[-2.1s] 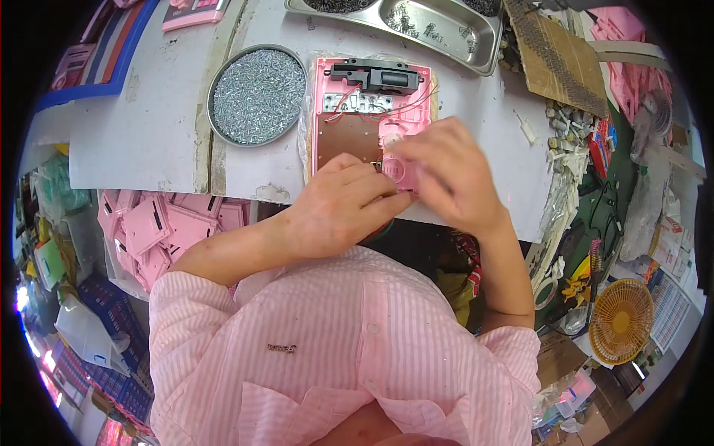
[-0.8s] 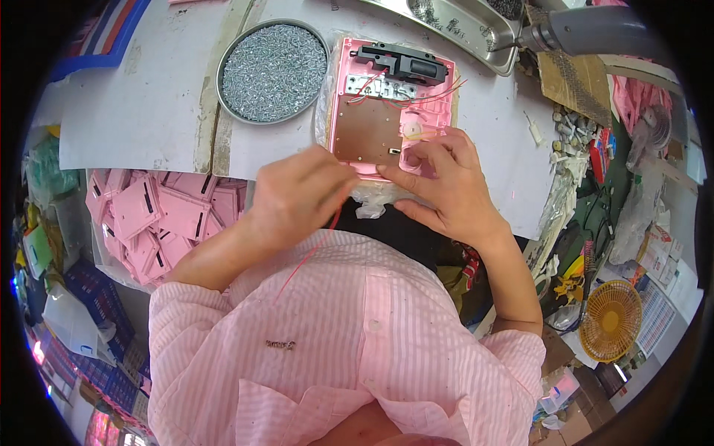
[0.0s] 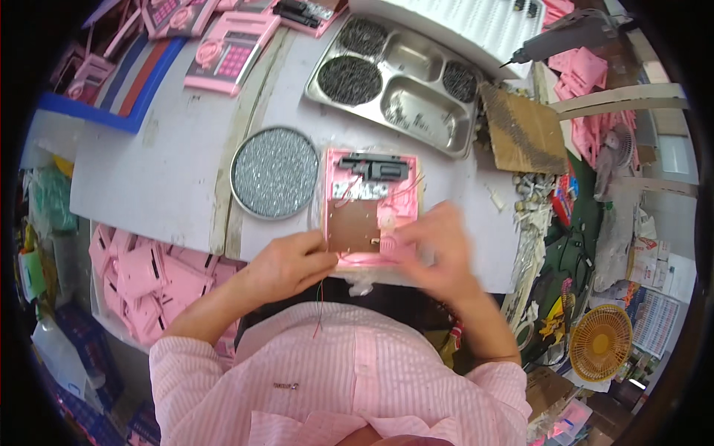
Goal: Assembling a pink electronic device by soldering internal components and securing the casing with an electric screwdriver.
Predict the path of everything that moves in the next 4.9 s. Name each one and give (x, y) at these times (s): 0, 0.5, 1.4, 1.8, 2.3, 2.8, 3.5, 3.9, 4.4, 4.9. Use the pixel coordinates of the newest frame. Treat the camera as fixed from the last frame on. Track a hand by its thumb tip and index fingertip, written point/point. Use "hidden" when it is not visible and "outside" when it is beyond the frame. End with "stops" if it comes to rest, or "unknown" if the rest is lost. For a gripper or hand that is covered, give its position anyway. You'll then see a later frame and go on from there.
white plastic latch with pin: (495, 200) (495, 200) (495, 200) (495, 200) (496, 200) (502, 227) (478, 236) (491, 234) (437, 269) (477, 245)
red and green wire pair: (321, 292) (345, 261) (334, 273) (330, 280) (320, 274) stops
left hand: (330, 273)/(332, 261) (329, 277)/(332, 266) (338, 270)/(346, 262) (336, 271)/(347, 262) (360, 218)/(360, 202) (396, 91)/(392, 90) (438, 130)/(436, 124) (456, 126)/(446, 116) (391, 231)/(393, 230) (399, 241)/(393, 235)
right hand: (405, 240)/(414, 227) outside (406, 256)/(414, 247) (400, 256)/(412, 253) (499, 208)/(505, 201) (507, 230)/(507, 224) (485, 224)/(483, 228) (479, 242)/(482, 222) (425, 278)/(436, 262) (477, 255)/(478, 236)

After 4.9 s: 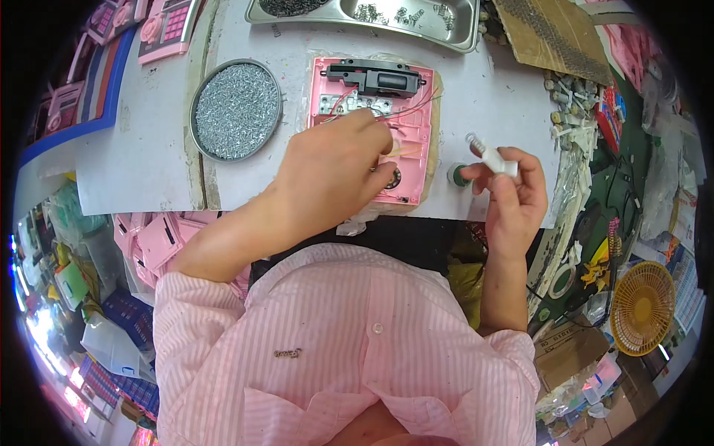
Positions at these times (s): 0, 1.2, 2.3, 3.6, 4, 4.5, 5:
white plastic latch with pin: (495, 161) (415, 150) (402, 149) hidden (403, 148) stops
small silver motor: hidden hidden hidden (505, 171) (523, 150) (494, 170) (465, 173)
left hand: (388, 161)/(377, 154) (363, 184)/(371, 169) (369, 179)/(376, 166) (500, 168)/(490, 150) (495, 11)/(481, 2) outside (410, 139)/(425, 133)
right hand: (497, 176)/(499, 149) (436, 163)/(432, 144) (413, 162)/(412, 143) (481, 191)/(489, 151) (513, 166)/(523, 125) (489, 189)/(493, 153) (466, 184)/(467, 159)

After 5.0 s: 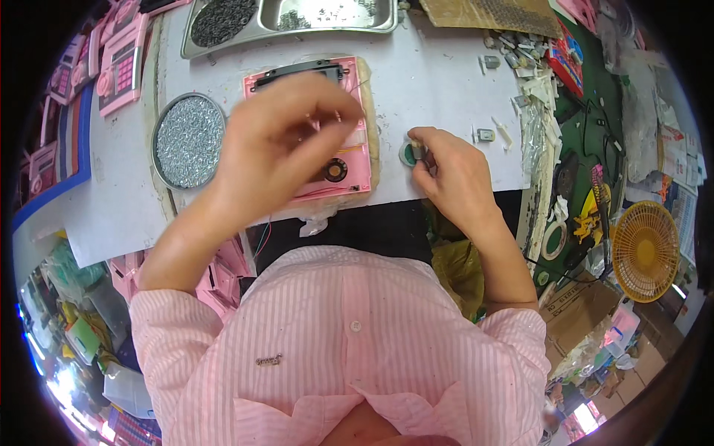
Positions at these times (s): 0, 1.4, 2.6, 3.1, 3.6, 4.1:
small silver motor: (418, 151) (362, 189) (359, 111) (350, 106) stops
bunch of thin red wires: (318, 114) (318, 114) (270, 121) (270, 128) (279, 100) (283, 123)
left hand: (338, 129)/(349, 119) (343, 198)/(330, 186) (282, 127)/(270, 121) (293, 129)/(277, 124) (290, 106)/(274, 103) (273, 137)/(265, 127)
right hand: (422, 161)/(417, 136) (360, 200)/(358, 175) (369, 121)/(367, 96) (360, 115)/(360, 94) (328, 120)/(320, 99) (322, 106)/(314, 97)

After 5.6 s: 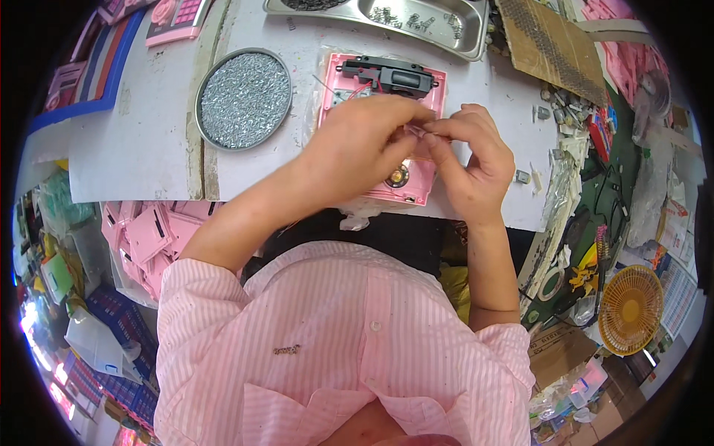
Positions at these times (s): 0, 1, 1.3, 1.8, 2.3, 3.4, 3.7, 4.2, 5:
black soldering iron: (600, 268) (590, 296) (596, 305) (556, 194) (501, 177) (491, 172) (499, 173) (506, 173) (493, 171)
left hand: (407, 137)/(422, 119) (399, 132)/(400, 121) (404, 131)/(410, 119) (406, 128)/(406, 118) stops
right hand: (425, 140)/(431, 131) (601, 303)/(596, 304) (597, 319)/(596, 311) (564, 233)/(563, 194) (480, 195)/(497, 179) (471, 193)/(486, 174) (479, 192)/(495, 174) (483, 192)/(500, 175) (470, 193)/(485, 174)

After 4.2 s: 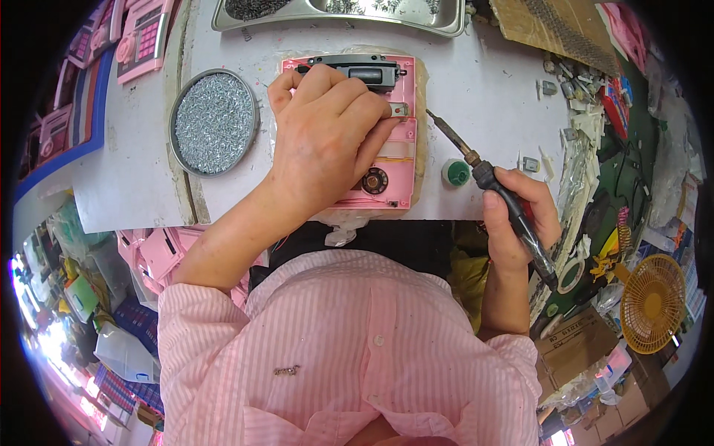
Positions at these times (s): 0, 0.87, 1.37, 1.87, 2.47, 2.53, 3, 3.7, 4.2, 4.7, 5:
black soldering iron: (491, 184) (473, 183) (481, 187) (480, 185) (482, 182) (482, 178) (485, 170) (477, 168) (471, 166) (472, 167) (485, 169)
right hand: (481, 191)/(499, 170) (465, 194)/(480, 170) (473, 197)/(490, 173) (470, 195)/(488, 174) (471, 190)/(488, 168) (471, 188)/(488, 165) (476, 179)/(492, 156) (467, 177)/(483, 154) (462, 176)/(479, 152) (463, 178)/(478, 156) (475, 178)/(490, 156)

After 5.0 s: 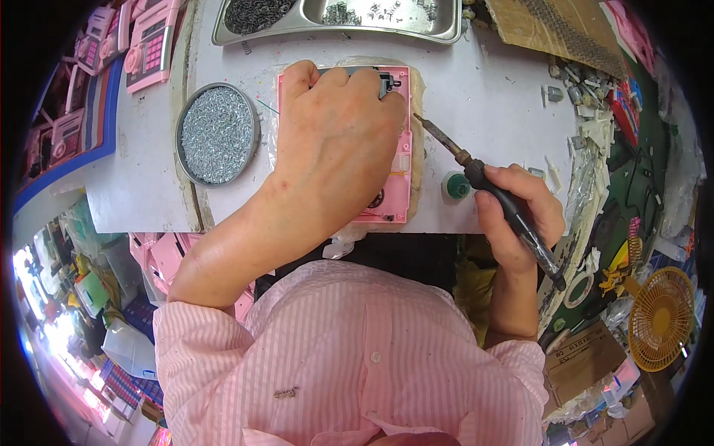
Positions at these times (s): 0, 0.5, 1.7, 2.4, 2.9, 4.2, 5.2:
black soldering iron: (483, 182) (489, 186) (505, 159) (378, 67) (476, 123) (445, 160) (430, 149)
bunch of thin red wires: hidden hidden (335, 114) (349, 113) (358, 113) (350, 103) (338, 113)
left hand: (376, 123)/(376, 116) (376, 123)/(374, 117) (323, 121)/(316, 115) (353, 123)/(354, 121) (353, 120)/(338, 114) (345, 110)/(332, 108) (344, 107)/(330, 109)
right hand: (473, 192)/(488, 168) (478, 194)/(497, 171) (492, 175)/(517, 143) (358, 115)/(366, 39) (458, 148)/(488, 97) (436, 174)/(444, 145) (423, 163)/(429, 131)

